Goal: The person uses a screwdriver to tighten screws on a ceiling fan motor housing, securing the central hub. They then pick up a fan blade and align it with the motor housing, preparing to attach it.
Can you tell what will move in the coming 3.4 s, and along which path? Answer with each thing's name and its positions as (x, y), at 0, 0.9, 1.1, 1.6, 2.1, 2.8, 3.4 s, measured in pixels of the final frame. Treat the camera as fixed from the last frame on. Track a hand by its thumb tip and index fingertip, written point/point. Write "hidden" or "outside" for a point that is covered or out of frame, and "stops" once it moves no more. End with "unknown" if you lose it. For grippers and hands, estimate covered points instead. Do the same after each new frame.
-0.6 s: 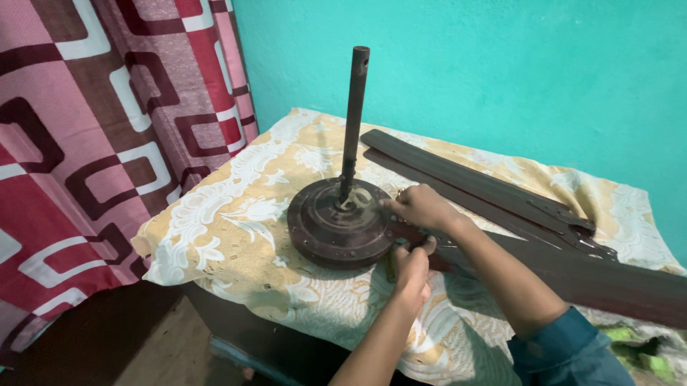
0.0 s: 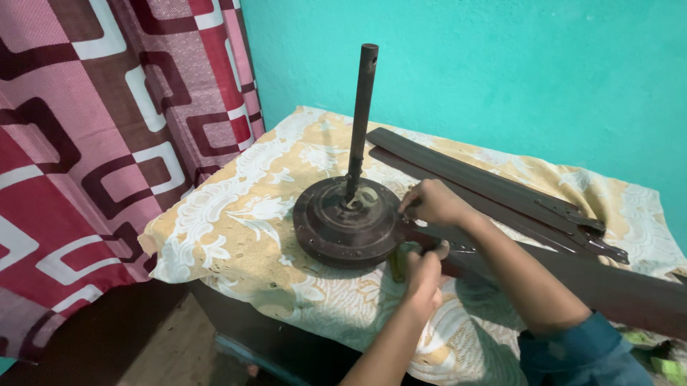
right hand: (409, 214)/(398, 208) (402, 230)/(394, 224) (402, 229)/(391, 223) (394, 231)/(401, 222) (391, 230)/(391, 223) (390, 225)/(402, 223) (391, 219)/(408, 221)

